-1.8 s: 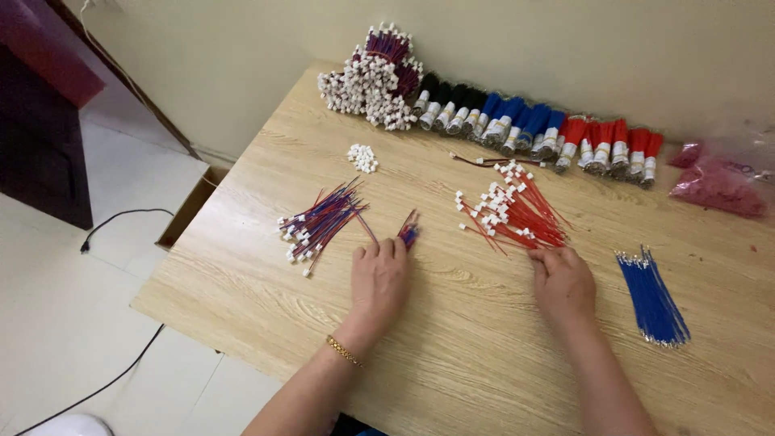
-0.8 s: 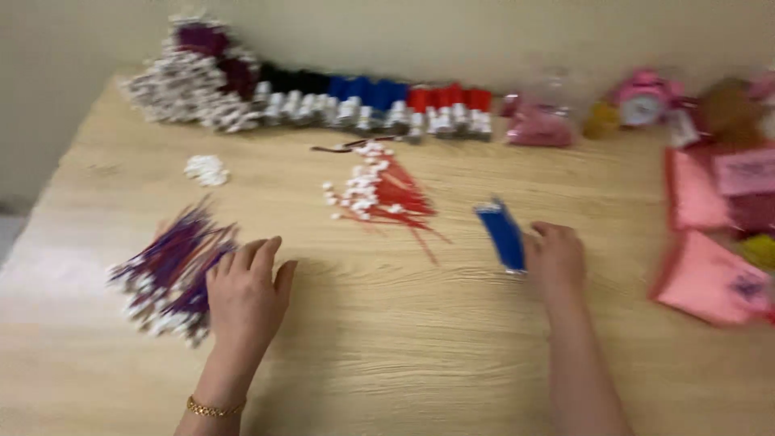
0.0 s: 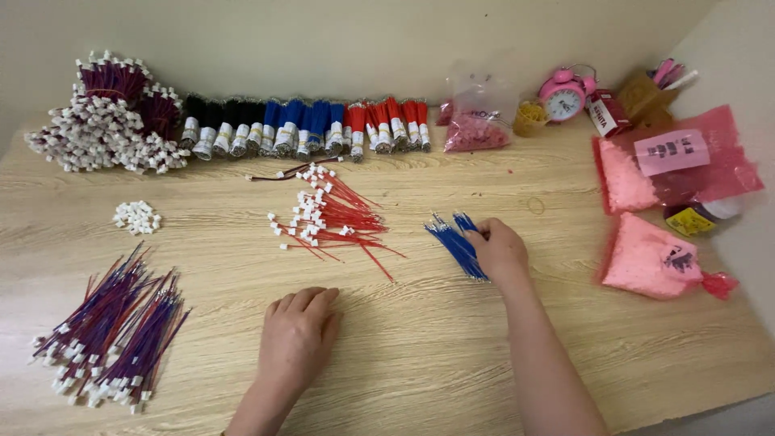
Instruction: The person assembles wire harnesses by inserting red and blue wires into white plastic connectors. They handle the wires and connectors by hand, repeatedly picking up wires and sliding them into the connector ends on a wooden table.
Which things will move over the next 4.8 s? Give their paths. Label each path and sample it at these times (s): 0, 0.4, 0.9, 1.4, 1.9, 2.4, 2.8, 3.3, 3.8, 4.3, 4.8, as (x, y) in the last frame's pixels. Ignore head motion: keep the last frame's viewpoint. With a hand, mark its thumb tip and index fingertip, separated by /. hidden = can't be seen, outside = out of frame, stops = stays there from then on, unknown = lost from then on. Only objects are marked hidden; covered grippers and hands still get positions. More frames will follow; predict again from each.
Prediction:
small bunch of blue wires: (467, 226) (480, 220) (495, 211) (541, 185) (418, 238) (342, 217) (346, 255) (387, 268) (353, 277) (363, 290) (354, 292)
pile of red wires with white connectors: (329, 218) (329, 218) (329, 218) (329, 218) (329, 218) (309, 232) (293, 271) (297, 281) stops
red wire with white connector: hidden hidden hidden hidden hidden hidden hidden (341, 289) (329, 289) (329, 297) (321, 301)
left hand: (334, 313)/(334, 293) (379, 304)/(380, 285) (491, 292)/(480, 236) (493, 292)/(479, 240) (390, 223)/(392, 203) (274, 264)/(286, 240) (282, 306)/(287, 271) (346, 287)/(343, 283) (333, 283)/(337, 275) (325, 287)/(332, 287) (310, 282)/(331, 284)
right hand: (468, 232)/(477, 236) (478, 225)/(482, 230) (493, 220)/(491, 219) (548, 194)/(535, 196) (421, 243)/(415, 248) (337, 227)/(340, 210) (342, 260)/(339, 249) (386, 273)/(378, 278) (352, 286)/(350, 288) (345, 298)/(344, 298) (338, 301)/(340, 297)

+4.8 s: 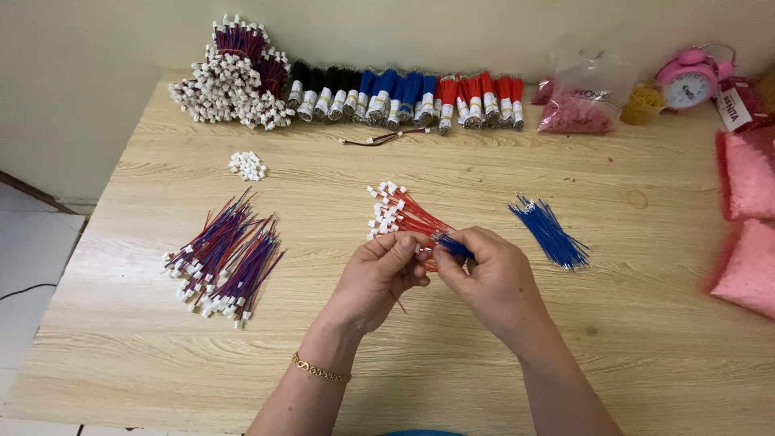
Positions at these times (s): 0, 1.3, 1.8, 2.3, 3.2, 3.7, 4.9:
small bunch of blue wires: (454, 247) (539, 226) (473, 249) (477, 252) (460, 260) (456, 261) (470, 250)
red wire with white connector: (424, 249) (383, 272) (404, 344) stops
red wire with white connector: hidden hidden (431, 252) (441, 251) (430, 258) (433, 261) (411, 333)
left hand: (411, 234)/(427, 240) (369, 275)/(377, 275) (429, 253)/(428, 248) (433, 251)/(435, 245) (417, 258)/(422, 243) (421, 264)/(424, 250) (421, 263)/(416, 262)
right hand: (438, 253)/(440, 250) (520, 230)/(510, 237) (468, 256)/(465, 253) (467, 251)/(462, 251) (443, 264)/(444, 261) (437, 265)/(444, 264) (468, 256)/(464, 264)

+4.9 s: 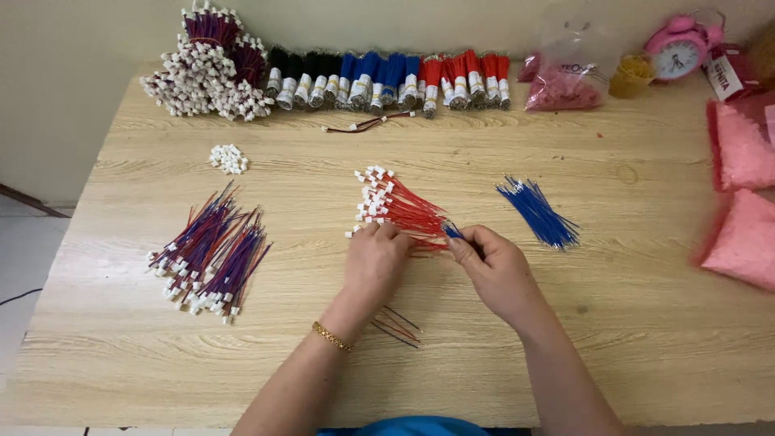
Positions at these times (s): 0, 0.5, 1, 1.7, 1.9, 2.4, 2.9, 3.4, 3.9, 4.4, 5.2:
small bunch of blue wires: (454, 234) (431, 241) (445, 243) (438, 242) (441, 240) (512, 222) (435, 247) (430, 252) (449, 228) (439, 231) (417, 251)
red wire with white connector: (414, 242) (419, 245) (415, 245) (405, 242) (409, 247) (407, 256) (403, 251) (407, 251) (362, 256) (393, 306) (393, 306)
red wire with white connector: hidden hidden hidden hidden hidden hidden hidden hidden hidden (361, 254) (398, 251)
left hand: (408, 250)/(403, 249) (419, 248)/(420, 233) (409, 247)/(412, 236) (406, 249)/(406, 229) (413, 253)/(413, 236) (404, 260)/(401, 246) (402, 256)/(405, 237) (407, 257)/(412, 242) (366, 274)/(370, 261) (364, 263)/(365, 252) (401, 252)/(401, 243)
right hand: (452, 240)/(449, 248) (432, 248)/(426, 253) (428, 248)/(430, 244) (423, 246)/(426, 242) (428, 246)/(433, 243) (488, 233)/(489, 223) (420, 257)/(427, 249) (418, 259)/(424, 253) (441, 236)/(425, 238) (441, 240)/(434, 246) (413, 253)/(408, 253)

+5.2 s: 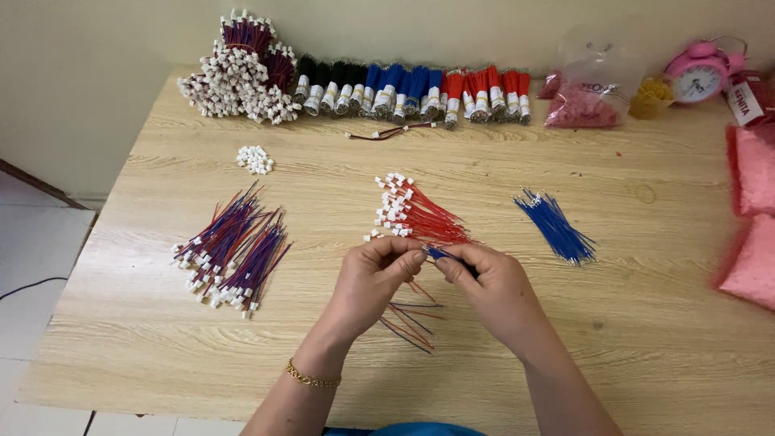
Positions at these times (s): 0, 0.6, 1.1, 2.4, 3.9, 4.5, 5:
small bunch of blue wires: (441, 256) (459, 253) (458, 256) (470, 235) (451, 257) stops
red wire with white connector: (425, 253) (425, 250) (421, 250) (426, 301) stops
red wire with white connector: hidden hidden hidden (384, 250) (424, 256) (422, 252) (417, 257)
left hand: (424, 256)/(424, 248) (413, 251)/(418, 243) (412, 255)/(416, 239) (384, 258)/(385, 248) (420, 257)/(423, 253) (411, 252)/(420, 244) (409, 257)/(417, 247)
right hand: (437, 257)/(431, 257) (435, 255)/(436, 252) (435, 261)/(436, 260) (465, 241)/(450, 248) (434, 264)/(430, 264) (437, 255)/(442, 256) (434, 258)/(435, 259)

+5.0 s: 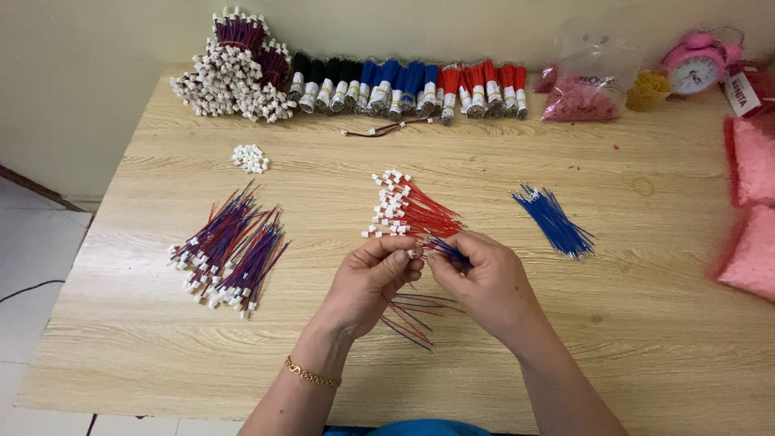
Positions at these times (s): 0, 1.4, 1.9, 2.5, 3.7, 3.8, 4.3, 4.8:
small bunch of blue wires: (449, 252) (471, 232) (449, 242) (440, 245) (455, 242) (454, 242) (451, 244) (440, 248)
red wire with white connector: (413, 253) (391, 289) (427, 297) (427, 297) hidden hidden hidden hidden
red wire with white connector: hidden hidden (405, 243) (423, 242) stops
left hand: (405, 253)/(413, 243) (382, 286)/(384, 277) (405, 251)/(401, 247) (419, 241)/(420, 234) (412, 236)/(424, 237) (411, 236)/(424, 237) (415, 240)/(424, 238) (415, 246)/(424, 245)
right hand: (430, 254)/(431, 255) (460, 238)/(451, 257) (447, 252)/(443, 247) (438, 253)/(433, 250) (433, 252)/(434, 251) (433, 253)/(435, 251) (437, 251)/(438, 254) (428, 252)/(432, 256)

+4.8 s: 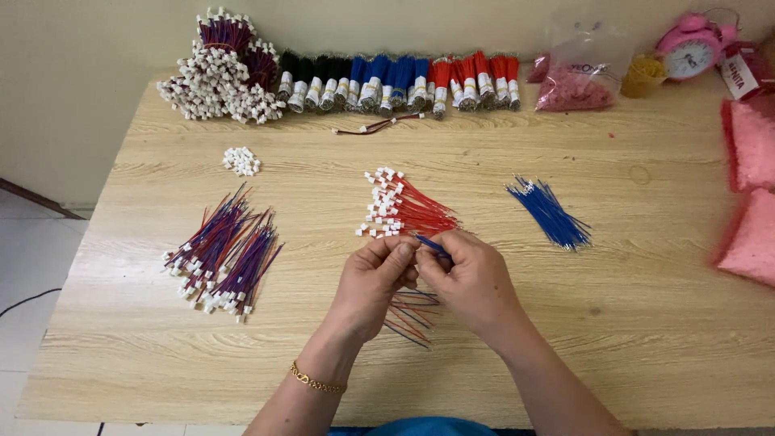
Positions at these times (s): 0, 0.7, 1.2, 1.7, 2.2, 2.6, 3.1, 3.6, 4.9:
small bunch of blue wires: (434, 247) (448, 228) (448, 238) (458, 241) (438, 248) (437, 248) (437, 249) (433, 251) (442, 242)
red wire with white connector: (415, 246) (423, 297) (423, 297) (423, 297) hidden hidden hidden hidden hidden
red wire with white connector: hidden (386, 238) (389, 238) (387, 234) (401, 242) (405, 246) (408, 246) (413, 248) (424, 298)
left hand: (410, 245)/(418, 244) (387, 247)/(384, 235) (387, 242)/(382, 235) (382, 236)/(382, 230) (392, 234)/(402, 230) (395, 237)/(405, 236) (397, 237)/(408, 237) (408, 246)/(413, 247) (416, 243)/(416, 231)
right hand: (422, 251)/(426, 255) (454, 234)/(448, 240) (439, 246)/(437, 245) (438, 244)/(436, 241) (419, 252)/(422, 251) (417, 252)/(422, 251) (422, 255)/(424, 256) (420, 254)/(421, 253) (435, 251)/(435, 240)

